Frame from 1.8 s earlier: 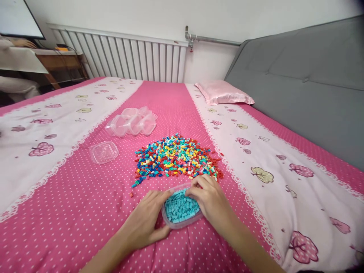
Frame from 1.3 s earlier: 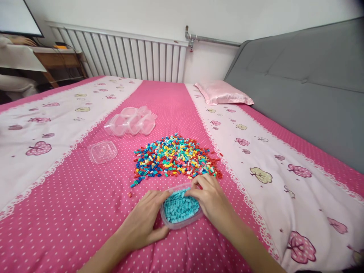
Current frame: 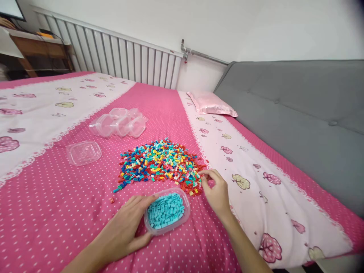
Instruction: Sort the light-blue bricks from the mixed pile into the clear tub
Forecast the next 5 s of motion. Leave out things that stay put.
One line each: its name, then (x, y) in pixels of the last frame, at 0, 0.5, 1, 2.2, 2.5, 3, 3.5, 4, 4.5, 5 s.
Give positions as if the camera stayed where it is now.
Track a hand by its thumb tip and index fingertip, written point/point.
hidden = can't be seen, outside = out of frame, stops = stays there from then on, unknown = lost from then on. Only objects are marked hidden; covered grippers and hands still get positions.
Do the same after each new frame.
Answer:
small light-blue brick: hidden hidden hidden hidden hidden (195, 156) (196, 174) (180, 197) (175, 199) hidden
right hand: (205, 177)/(199, 175) (196, 165)/(190, 162) (186, 164)/(184, 163) (186, 162)/(188, 159) (186, 162)/(188, 160) (191, 156)/(194, 156) (198, 178)/(194, 175) (183, 196)/(179, 199) (178, 200)/(174, 199) (171, 199)/(172, 200)

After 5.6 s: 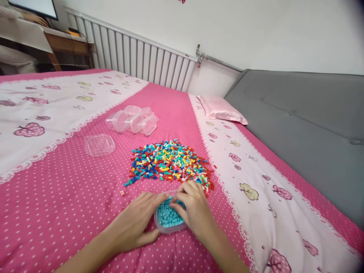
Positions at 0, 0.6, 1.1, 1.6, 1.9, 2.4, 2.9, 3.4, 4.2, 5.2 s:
right hand: (170, 203)/(171, 203) (175, 204)/(173, 206) (192, 190)/(189, 193) (210, 182)/(205, 183) (205, 182)/(201, 182) (206, 181)/(200, 178) (194, 161)/(197, 160) (194, 163)/(197, 161) (201, 185)/(198, 184) (179, 197)/(178, 198)

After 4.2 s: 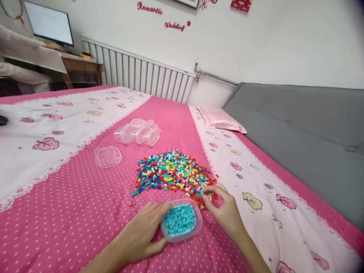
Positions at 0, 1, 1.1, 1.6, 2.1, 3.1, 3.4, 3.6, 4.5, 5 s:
left hand: (159, 234)/(173, 208) (161, 233)/(173, 205) (161, 232)/(173, 206) (161, 232)/(173, 205) (162, 232)/(175, 206) (160, 228)/(173, 203) stops
right hand: (205, 193)/(202, 192) (185, 206)/(183, 206) (184, 205)/(183, 207) (183, 206)/(181, 208) (185, 207)/(183, 209) (214, 190)/(209, 190) (215, 185)/(209, 183) (208, 174)/(205, 173) (201, 174)/(204, 171) (200, 172)/(203, 169)

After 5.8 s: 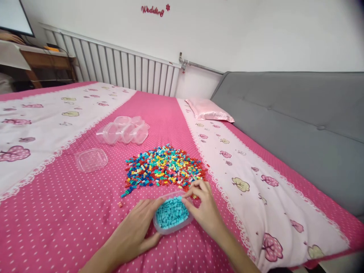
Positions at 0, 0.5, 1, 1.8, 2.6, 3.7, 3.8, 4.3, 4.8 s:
left hand: (155, 226)/(167, 201) (156, 228)/(166, 202) (156, 228)/(166, 203) (156, 230)/(166, 203) (157, 230)/(167, 203) (156, 230)/(167, 203) (156, 229)/(167, 203) (158, 233)/(167, 204) (163, 238)/(164, 203)
right hand: (183, 199)/(184, 201) (184, 201)/(183, 203) (185, 202)/(181, 200) (182, 206)/(180, 207) (175, 218)/(171, 218) (183, 209)/(181, 214) (183, 208)/(180, 212) (183, 209)/(179, 213) (167, 242)/(166, 202)

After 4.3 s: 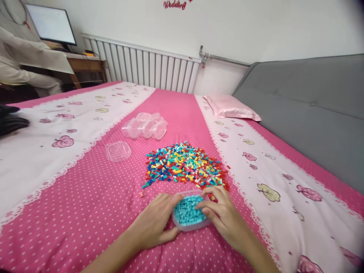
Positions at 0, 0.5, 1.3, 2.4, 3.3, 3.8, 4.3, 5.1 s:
clear plastic tub of light-blue bricks: (191, 211) (189, 212) (191, 214) (185, 211) (183, 208) (178, 209) stops
small light-blue brick: hidden hidden hidden hidden hidden (154, 177) (172, 201) hidden
left hand: (175, 224)/(184, 199) (180, 231)/(182, 197) (149, 173)/(154, 171) (161, 152)/(159, 147) (158, 156)/(156, 154) (154, 179)/(155, 178) (173, 201)/(173, 200) (170, 208)/(172, 210)
right hand: (202, 206)/(196, 209) (184, 235)/(184, 196) (222, 195)/(216, 177) (194, 199)/(189, 191) (193, 199)/(188, 189) (192, 212)/(190, 186) (181, 218)/(186, 189) (182, 220)/(184, 193)

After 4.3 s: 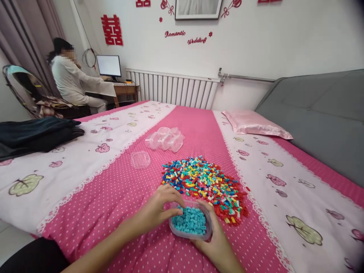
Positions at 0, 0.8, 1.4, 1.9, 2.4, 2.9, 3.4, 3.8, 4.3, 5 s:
left hand: (184, 210)/(185, 209) (181, 217)/(183, 220) (183, 218)/(182, 220) (174, 187)/(178, 187) (160, 166)/(162, 166) (171, 165)/(169, 160) (169, 165)/(167, 162) (169, 166)/(167, 163) (169, 162)/(167, 159) (174, 185)/(172, 187)

